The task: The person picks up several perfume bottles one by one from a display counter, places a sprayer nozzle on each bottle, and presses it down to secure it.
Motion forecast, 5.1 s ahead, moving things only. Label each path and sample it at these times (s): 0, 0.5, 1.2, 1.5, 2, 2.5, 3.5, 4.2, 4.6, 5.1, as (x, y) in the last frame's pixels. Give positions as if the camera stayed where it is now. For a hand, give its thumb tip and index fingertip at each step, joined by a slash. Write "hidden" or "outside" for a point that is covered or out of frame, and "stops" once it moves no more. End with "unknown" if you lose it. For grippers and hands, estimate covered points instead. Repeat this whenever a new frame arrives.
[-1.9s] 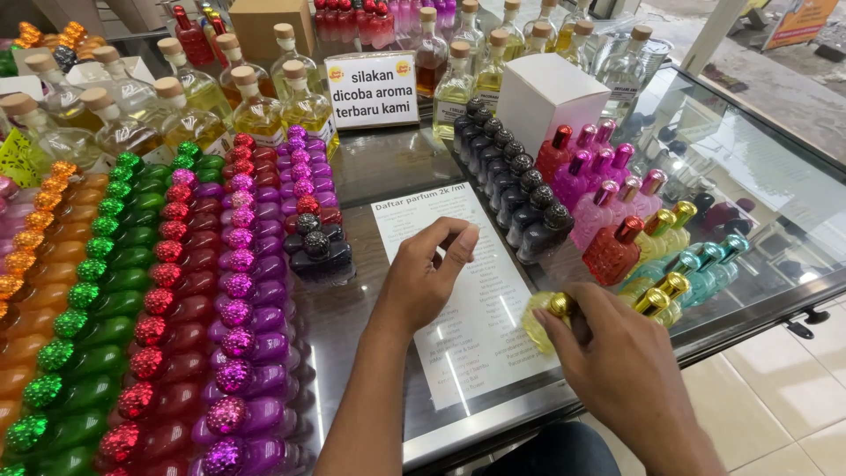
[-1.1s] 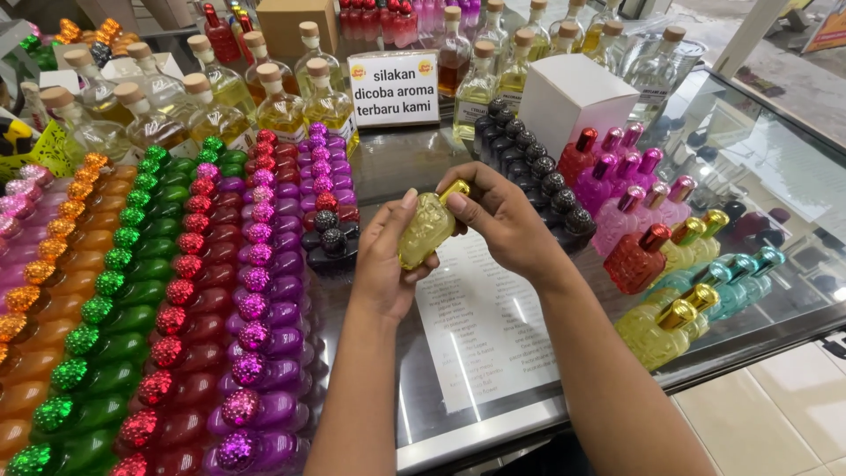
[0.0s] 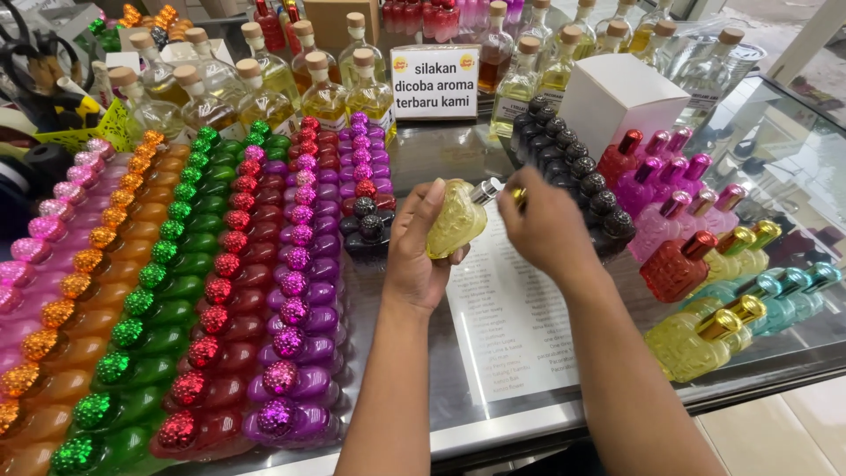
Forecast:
yellow textured perfume bottle: (455, 219) (456, 210) (444, 214) (437, 223) (427, 238) (433, 194) (454, 204) (460, 211) (450, 208) (447, 206)
gold bottle cap: (518, 197) (501, 243) (501, 243) (501, 243) (501, 243) (501, 243) (501, 243) (501, 243) (501, 243) hidden
silver sprayer nozzle with tube: (486, 190) (498, 190) (530, 169) (540, 174) (563, 191) (549, 145) (502, 174) (496, 201) (486, 194) (486, 186)
left hand: (440, 184)/(452, 188) (477, 194)/(454, 184) (425, 178)/(438, 198) (396, 184)/(433, 191) (399, 186)/(438, 202) (398, 177)/(415, 177) (445, 177)/(437, 177) (465, 182)/(449, 186) (449, 181)/(435, 184) (429, 177)/(421, 177)
right hand: (490, 205)/(503, 202) (528, 158)/(502, 222) (528, 181)/(520, 160) (558, 168)/(541, 155) (571, 176)/(561, 175) (566, 145)/(555, 137) (509, 173)/(499, 157) (508, 164)/(500, 221) (482, 194)/(473, 187) (478, 197)/(462, 168)

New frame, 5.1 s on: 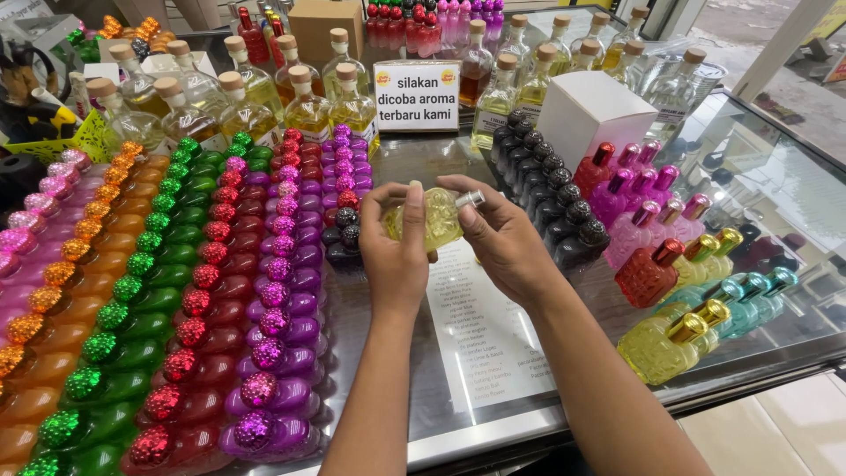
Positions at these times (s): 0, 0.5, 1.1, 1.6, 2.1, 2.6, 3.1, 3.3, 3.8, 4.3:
yellow textured perfume bottle: (431, 219) (437, 241) (448, 226) (455, 223) (465, 233) (459, 235) (467, 231) (463, 225) (424, 209) (454, 224)
gold bottle cap: hidden hidden hidden hidden hidden hidden hidden hidden (484, 246) (485, 184)
silver sprayer nozzle with tube: (469, 200) (459, 205) (473, 196) (482, 199) (489, 202) (479, 199) (482, 200) (472, 191) (423, 175) (473, 197)
left hand: (413, 191)/(406, 191) (375, 192)/(448, 229) (394, 204)/(446, 213) (425, 214)/(423, 211) (395, 206)/(427, 178) (377, 206)/(424, 167) (475, 208)/(452, 180) (493, 225)/(457, 186) (447, 195)/(426, 187) (487, 228)/(451, 189)
right hand: (461, 211)/(446, 182) (455, 216)/(437, 202) (485, 190)/(469, 177) (508, 181)/(428, 182) (500, 179)/(452, 207) (491, 177)/(438, 215) (486, 179)/(451, 210) (487, 179)/(444, 207) (481, 258)/(480, 235) (483, 181)/(494, 164)

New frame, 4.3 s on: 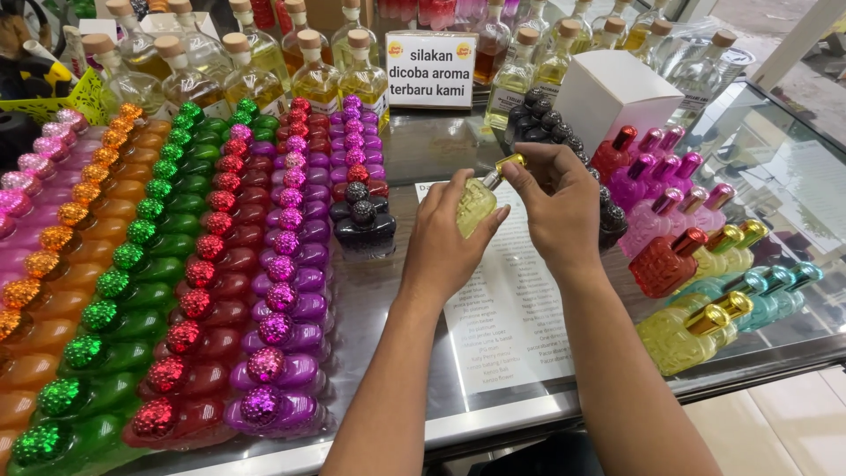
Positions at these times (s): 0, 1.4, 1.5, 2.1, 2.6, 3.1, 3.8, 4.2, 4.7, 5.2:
yellow textured perfume bottle: (475, 206) (449, 150) (444, 145) (427, 134) stops
gold bottle cap: (510, 165) (454, 118) (447, 113) (430, 104) stops
yellow textured perfume bottle: (675, 341) (675, 341) (675, 341) (675, 341) (675, 341) (682, 360) (461, 190) (475, 189) (454, 197) (481, 194)
gold bottle cap: (707, 320) (707, 320) (707, 320) (707, 320) (711, 335) (713, 344) (497, 156) (516, 158) (493, 224) (493, 227)
left hand: (507, 212)/(469, 170) (476, 223)/(458, 216) (487, 222)/(467, 225) (477, 214)/(463, 228) (477, 214)/(461, 223) (487, 220)/(474, 231) (452, 173)/(455, 182) (472, 176)/(466, 185) (444, 178)/(448, 184) (487, 187)/(467, 184)
right hand: (505, 162)/(516, 145) (451, 156)/(467, 101) (445, 153)/(454, 100) (468, 130)/(471, 103) (702, 265)/(713, 229) (675, 346)/(707, 361) (490, 159)/(479, 153) (518, 152)/(498, 158) (484, 233)/(489, 221) (518, 151)/(509, 200)

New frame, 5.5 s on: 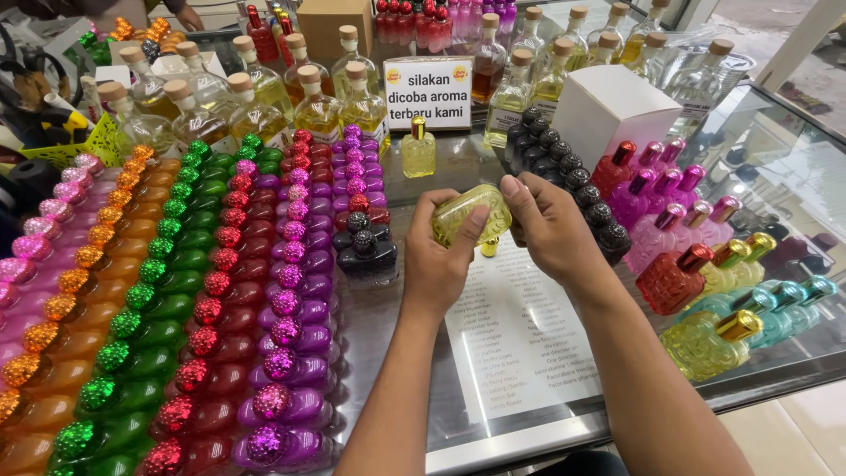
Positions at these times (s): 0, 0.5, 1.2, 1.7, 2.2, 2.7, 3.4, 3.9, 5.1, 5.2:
yellow textured perfume bottle: (472, 216) (461, 220) (449, 240) (439, 225) (445, 231) (447, 224) (449, 216) (447, 222) (438, 214) (441, 206)
silver sprayer nozzle with tube: (509, 186) (525, 186) (580, 187) (562, 158) (548, 171) (561, 165) (486, 198) (481, 212) hidden hidden
left hand: (484, 207)/(464, 202) (457, 196)/(461, 205) (426, 202)/(459, 214) (411, 195)/(447, 194) (421, 197)/(454, 201) (421, 193)/(445, 196) (421, 187)/(438, 202) (423, 191)/(437, 207) (426, 188)/(428, 195) (438, 190)/(424, 181)
right hand: (506, 179)/(505, 220) (502, 188)/(499, 188) (588, 174)/(571, 162) (584, 145)/(552, 144) (559, 156)/(538, 167) (557, 151)/(537, 165) (488, 200)/(479, 197) (482, 204)/(481, 227) (479, 192)/(460, 209) (488, 178)/(463, 187)

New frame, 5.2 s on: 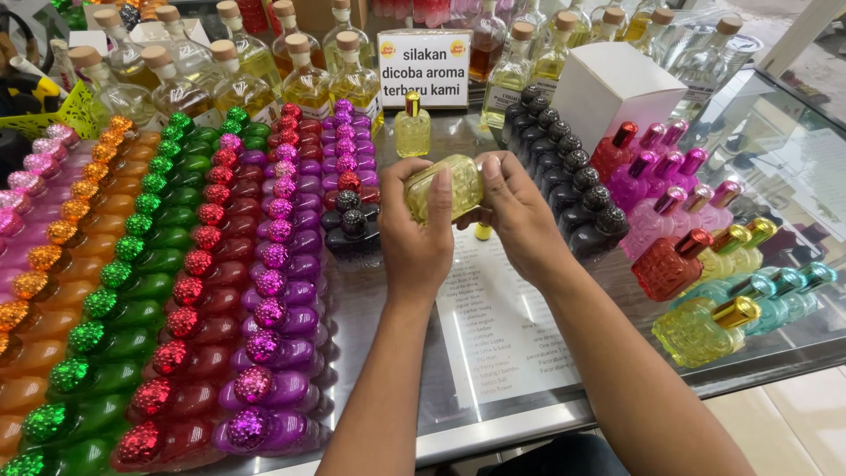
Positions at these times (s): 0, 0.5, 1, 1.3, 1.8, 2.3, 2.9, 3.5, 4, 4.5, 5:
yellow textured perfume bottle: (446, 189) (475, 179) (491, 193) (482, 208) (472, 214) (472, 207) (440, 190) (465, 207) (459, 210) (462, 200) (452, 162)
gold bottle cap: (482, 230) hidden hidden hidden hidden hidden (485, 226) (491, 165) (476, 173) (477, 160) (458, 134)
silver sprayer nozzle with tube: hidden (509, 136) (526, 155) (496, 175) (480, 180) (479, 169) (445, 143) (483, 179) hidden hidden hidden
left hand: (443, 172)/(427, 163) (495, 195)/(458, 171) (505, 201)/(474, 186) (410, 188)/(429, 138) (415, 189)/(432, 135) (442, 187)/(452, 141) (460, 184)/(436, 171) (497, 207)/(469, 194) (495, 213)/(465, 202) (501, 234)/(436, 165) (515, 231)/(489, 174)
right hand: (494, 161)/(467, 171) (507, 157)/(481, 151) (557, 139)/(485, 172) (503, 148)/(479, 183) (481, 157)/(461, 191) (491, 138)/(451, 179) (492, 235)/(485, 204) (494, 160)/(497, 140) (477, 172)/(479, 154) (468, 191)/(478, 137) (450, 159)/(453, 114)

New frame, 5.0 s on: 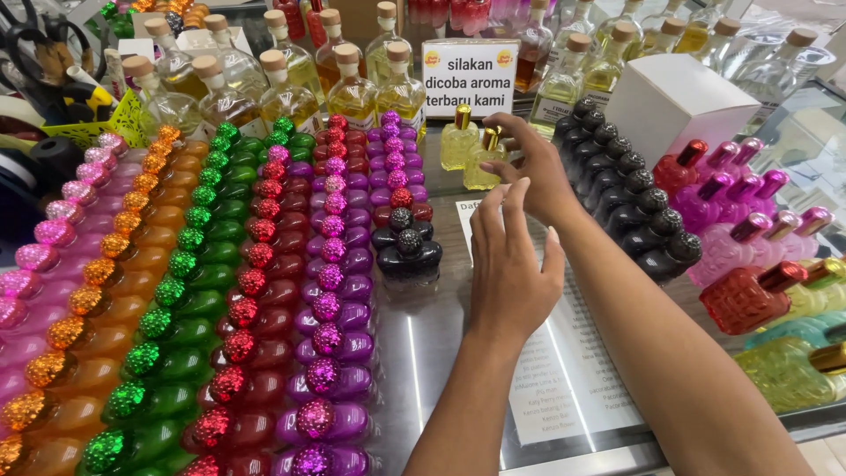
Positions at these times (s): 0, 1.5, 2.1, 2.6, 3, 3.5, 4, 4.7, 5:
yellow textured perfume bottle: (484, 165) (451, 159) (424, 159) stops
gold bottle cap: (490, 138) (454, 130) (424, 129) stops
yellow perfume bottle with gold cap: (791, 374) (791, 374) (757, 382) (737, 386) (727, 383) (500, 261) (478, 251) (473, 258) (468, 263)
left hand: (549, 237)/(525, 178) (552, 228)/(530, 192) (479, 214)/(469, 192) (486, 223)/(485, 215) (504, 230)/(505, 233) (478, 215)/(494, 211) (463, 195)/(485, 223) (458, 205)/(503, 232) (460, 213)/(507, 236)
right hand: (481, 162)/(486, 117) (437, 176)/(454, 107) (631, 229)/(623, 217) (727, 377)/(766, 362) (700, 394)/(748, 369) (501, 232)/(499, 203) (478, 195)/(478, 203) (487, 204)/(472, 193) (490, 217)/(482, 199)

